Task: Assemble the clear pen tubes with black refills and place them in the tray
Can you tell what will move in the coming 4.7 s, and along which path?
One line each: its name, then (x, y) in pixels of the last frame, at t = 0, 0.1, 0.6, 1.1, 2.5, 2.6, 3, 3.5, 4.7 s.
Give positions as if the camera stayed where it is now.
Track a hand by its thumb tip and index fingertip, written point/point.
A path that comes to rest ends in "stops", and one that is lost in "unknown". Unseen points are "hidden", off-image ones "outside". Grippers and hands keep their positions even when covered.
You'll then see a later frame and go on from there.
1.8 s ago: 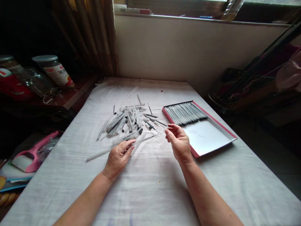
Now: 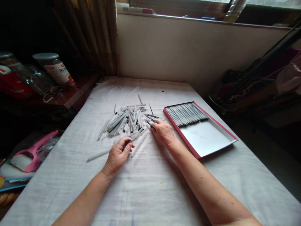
clear pen tube: (136, 138) (136, 138) (136, 139) (138, 139) (144, 143) stops
small black pen end plug: (152, 126) (152, 127) (145, 145) (155, 137) (155, 140) (156, 142) (155, 141) stops
left hand: (132, 144)/(132, 142) (133, 144)/(132, 142) (133, 143)/(132, 142) (133, 145)/(133, 143) (134, 149)/(136, 146) stops
right hand: (153, 128)/(151, 129) (154, 128)/(152, 128) (147, 145)/(146, 141) (156, 137)/(153, 135) (156, 141)/(155, 142) (156, 140)/(156, 146) (156, 142)/(155, 143) (157, 141)/(156, 142) (157, 141)/(156, 140)

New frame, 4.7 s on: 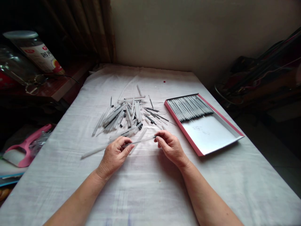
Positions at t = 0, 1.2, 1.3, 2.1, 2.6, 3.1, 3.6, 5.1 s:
clear pen tube: (141, 141) (145, 139) (150, 140) (179, 127) (165, 139) (142, 140) (141, 146) (177, 110)
small black pen end plug: (155, 136) (161, 137) (165, 139) hidden hidden hidden hidden hidden
left hand: (133, 145)/(132, 145) (139, 143)/(137, 142) (144, 143)/(142, 141) (164, 127)/(165, 126) (139, 135)/(142, 132) (123, 144)/(128, 139) (128, 149)/(133, 145) (128, 143)/(131, 138)
right hand: (156, 138)/(155, 137) (160, 140)/(159, 136) (164, 140)/(162, 136) (193, 134)/(190, 133) (178, 139)/(176, 139) (155, 139)/(154, 140) (149, 146)/(146, 147) (180, 110)/(179, 110)

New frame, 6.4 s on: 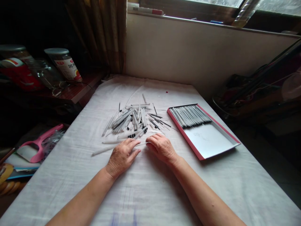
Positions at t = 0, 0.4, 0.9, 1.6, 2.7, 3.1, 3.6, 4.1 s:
clear pen tube: (141, 145) (140, 139) (139, 140) stops
left hand: (138, 149)/(140, 143) (134, 145)/(137, 140) (134, 145)/(135, 142) (134, 144)/(134, 141) (133, 144)/(134, 141) (133, 143)/(133, 140) (134, 144)/(135, 141) (134, 145)/(135, 142)
right hand: (147, 143)/(146, 143) (164, 133)/(164, 131) (167, 132)/(167, 133) (169, 132)/(169, 133) (173, 131)/(171, 130) (180, 128)/(178, 129) (175, 129)/(173, 130) (159, 129)/(156, 124)

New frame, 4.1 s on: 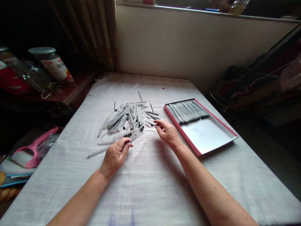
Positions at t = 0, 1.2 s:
clear pen tube: (133, 139) (138, 142)
small black pen end plug: (155, 125) (150, 140)
right hand: (155, 127)/(152, 122) (151, 141)/(149, 139)

